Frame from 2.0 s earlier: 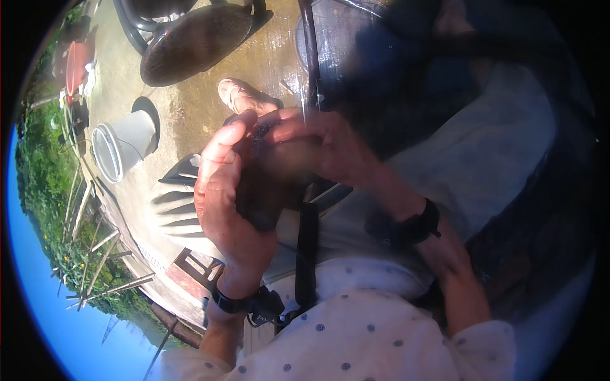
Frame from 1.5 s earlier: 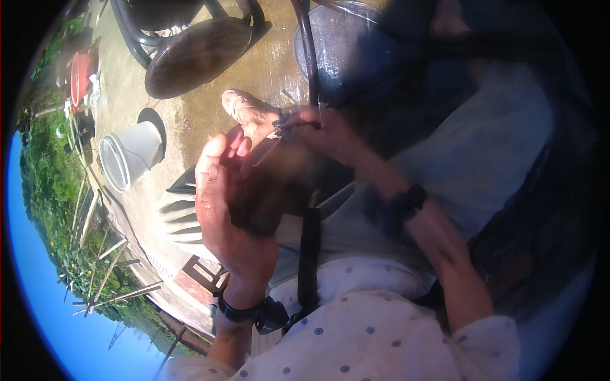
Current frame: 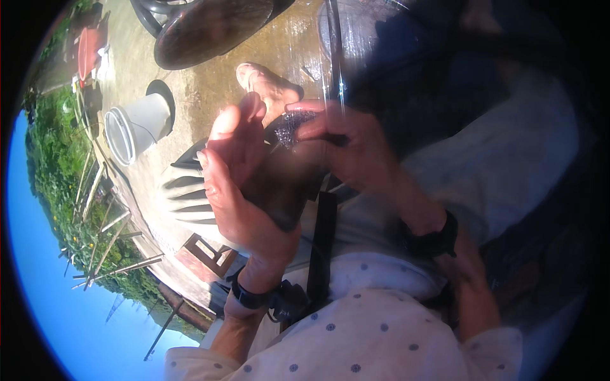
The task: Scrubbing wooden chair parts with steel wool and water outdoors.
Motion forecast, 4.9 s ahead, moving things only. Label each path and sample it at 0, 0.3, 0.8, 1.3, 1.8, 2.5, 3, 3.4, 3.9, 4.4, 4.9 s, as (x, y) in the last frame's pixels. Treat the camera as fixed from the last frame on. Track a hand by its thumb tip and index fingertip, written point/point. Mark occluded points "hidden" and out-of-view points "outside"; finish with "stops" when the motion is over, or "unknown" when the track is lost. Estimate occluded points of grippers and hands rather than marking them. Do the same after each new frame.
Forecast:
steel wool scrubber: (291, 127) (292, 119) (308, 109) (323, 90) (345, 91) (313, 99) (314, 101) (244, 170) (317, 104) (326, 81) (333, 66)
dark-legged stool with round maroon seat: (348, 57) (346, 52) (345, 32) (310, 21) (317, 30) (328, 25) (318, 19) (304, 42) (333, 11) (305, 20) (321, 2)
left hand: (199, 162)/(231, 108) (201, 175)/(227, 118) (213, 174)/(236, 123) (224, 172)/(253, 133) (233, 195)/(255, 171) (240, 200)/(249, 167) (241, 187)/(259, 178) (209, 178)/(225, 116) (228, 183)/(238, 134) (244, 190)/(264, 177) (249, 187)/(269, 182)
right hand: (293, 165)/(298, 147) (301, 141)/(300, 132) (318, 131)/(318, 119) (332, 95)/(334, 91) (351, 99)/(350, 94) (319, 110)/(314, 104) (324, 102)/(320, 98) (274, 180)/(264, 163) (326, 112)/(319, 101) (320, 24)/(311, 7) (338, 80)/(325, 70)

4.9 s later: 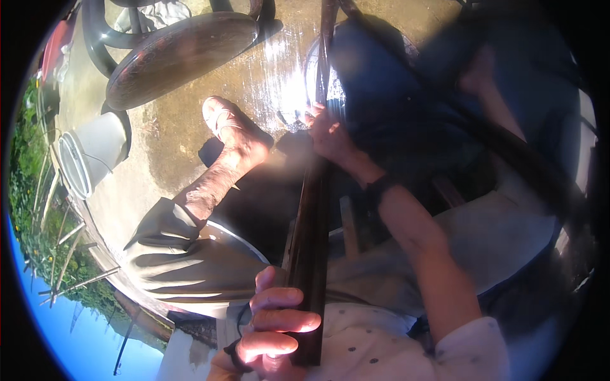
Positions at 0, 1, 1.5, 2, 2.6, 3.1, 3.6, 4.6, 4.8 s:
steel wool scrubber: (313, 114) hidden hidden hidden hidden hidden hidden (395, 82) (378, 98)
dark-legged stool with round maroon seat: (343, 86) (353, 89) (361, 73) (350, 74) (350, 69) (342, 71) (338, 73) (366, 84) (370, 84)
left hand: (271, 345)/(288, 339) (268, 364)/(282, 350) (260, 356)/(287, 351) (269, 372)/(289, 363) (274, 368)/(293, 362) (288, 373)/(297, 366) (294, 380)/(301, 373) (273, 372)/(294, 365) (271, 375)/(295, 363)
right hand: (316, 131)/(303, 118) (352, 76)/(353, 52) (349, 127)/(334, 112) (353, 78)/(350, 61) (351, 75)/(344, 64) (364, 57)/(364, 50) (362, 47)/(361, 45) (391, 106)/(391, 88) (381, 117)/(378, 98)

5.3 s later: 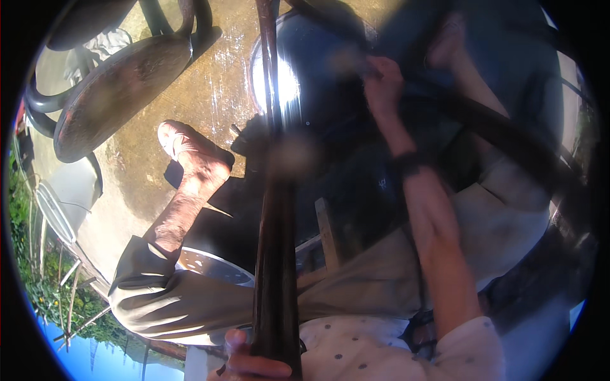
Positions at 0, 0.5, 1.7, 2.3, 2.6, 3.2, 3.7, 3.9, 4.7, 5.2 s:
steel wool scrubber: (362, 67) (348, 37) (275, 169) (257, 202) (237, 312) (279, 223) (303, 175) (316, 170) (506, 196) (376, 280)
dark-legged stool with round maroon seat: (300, 86) (294, 73) (321, 178) (280, 254) (303, 236) (330, 319) (317, 354) (303, 360) (357, 275) (248, 277)
left hand: outside outside outside outside/(212, 359) (206, 376)/(205, 338) (210, 374)/(208, 332) (265, 377)/(197, 360) (279, 351)/(202, 375) (217, 326)/(146, 352) unknown
right hand: (365, 80)/(361, 61) (351, 58)/(352, 39) (295, 176)/(282, 163) (295, 210)/(270, 202) (275, 294)/(243, 293) (253, 270)/(222, 257) (295, 182)/(293, 165) (321, 178)/(317, 161) (532, 191)/(543, 150) (382, 299)/(403, 258)

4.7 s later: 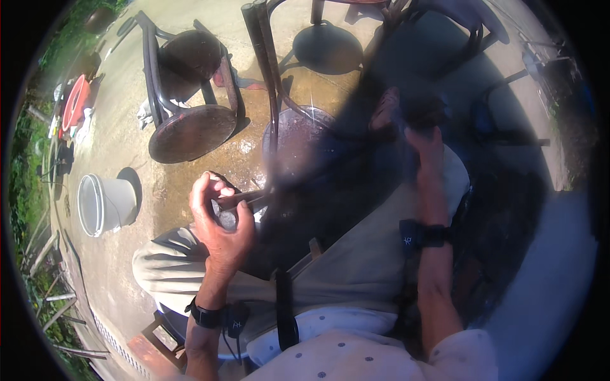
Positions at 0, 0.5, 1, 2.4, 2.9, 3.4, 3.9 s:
steel wool scrubber: (410, 152) (345, 233) (410, 150) (126, 136) (129, 128) (148, 119) (138, 121)
dark-legged stool with round maroon seat: (305, 152) (266, 169) (258, 158) (218, 166) (217, 171) (235, 160) (231, 162)
left hand: (240, 204)/(206, 174) (154, 144)/(134, 120) (170, 125)/(162, 119) (151, 129)/(153, 113) (151, 127)/(158, 114) (177, 116)/(169, 112) (175, 113)/(169, 107)
right hand: (409, 131)/(425, 119) (353, 245)/(360, 214) (411, 137)/(407, 113) (135, 133)/(122, 118) (132, 130)/(132, 116) (155, 118)/(153, 109) (143, 118)/(142, 110)

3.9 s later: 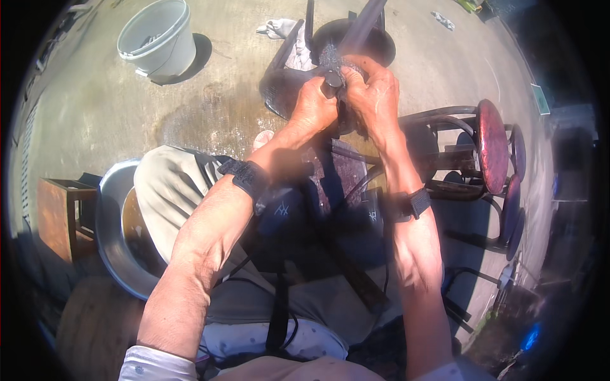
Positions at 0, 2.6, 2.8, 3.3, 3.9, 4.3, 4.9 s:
steel wool scrubber: (334, 61) (324, 63) (332, 58) (345, 63) (332, 76) (403, 156) (416, 205)
dark-legged stool with round maroon seat: (340, 179) (333, 178) (335, 179) (336, 180) (331, 179) (322, 181) (325, 181)
left hand: (348, 93)/(349, 83) (323, 70)/(334, 67) (343, 82)/(341, 73) (347, 88)/(346, 81) (339, 85)/(338, 79) (329, 96)/(325, 76) (308, 70)/(311, 66)
right hand: (346, 70)/(347, 61) (339, 73)/(337, 66) (345, 58)/(346, 51) (354, 61)/(356, 55) (350, 73)/(352, 64) (412, 144)/(412, 140) (423, 202)/(420, 196)

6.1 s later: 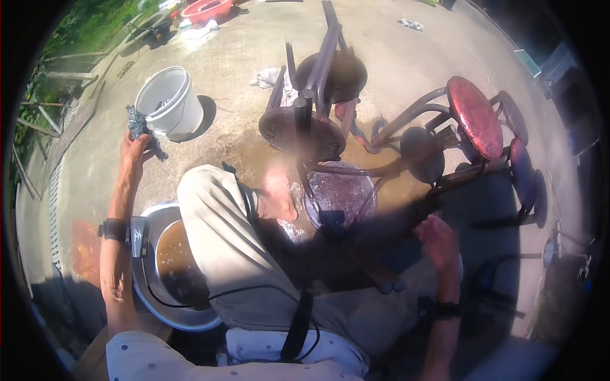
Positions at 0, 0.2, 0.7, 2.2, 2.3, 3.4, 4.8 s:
steel wool scrubber: (139, 126) (165, 234) (204, 258) (288, 84) (299, 85) (300, 81) (279, 90)
dark-legged stool with round maroon seat: (340, 195) (340, 195) (340, 195) (339, 202) (347, 206) (338, 207) (340, 205)
left hand: (147, 137)/(146, 128) (175, 240)/(177, 240) (206, 262)/(206, 263) (302, 79)/(285, 85) (309, 80)/(294, 88) (313, 83)/(291, 87) (293, 75)/(285, 85)
right hand: (438, 222)/(430, 217) (441, 243)/(436, 240) (436, 247)/(432, 244) (419, 203)/(416, 197) (424, 206)/(418, 200) (409, 209)/(403, 206) (407, 210)/(401, 208)

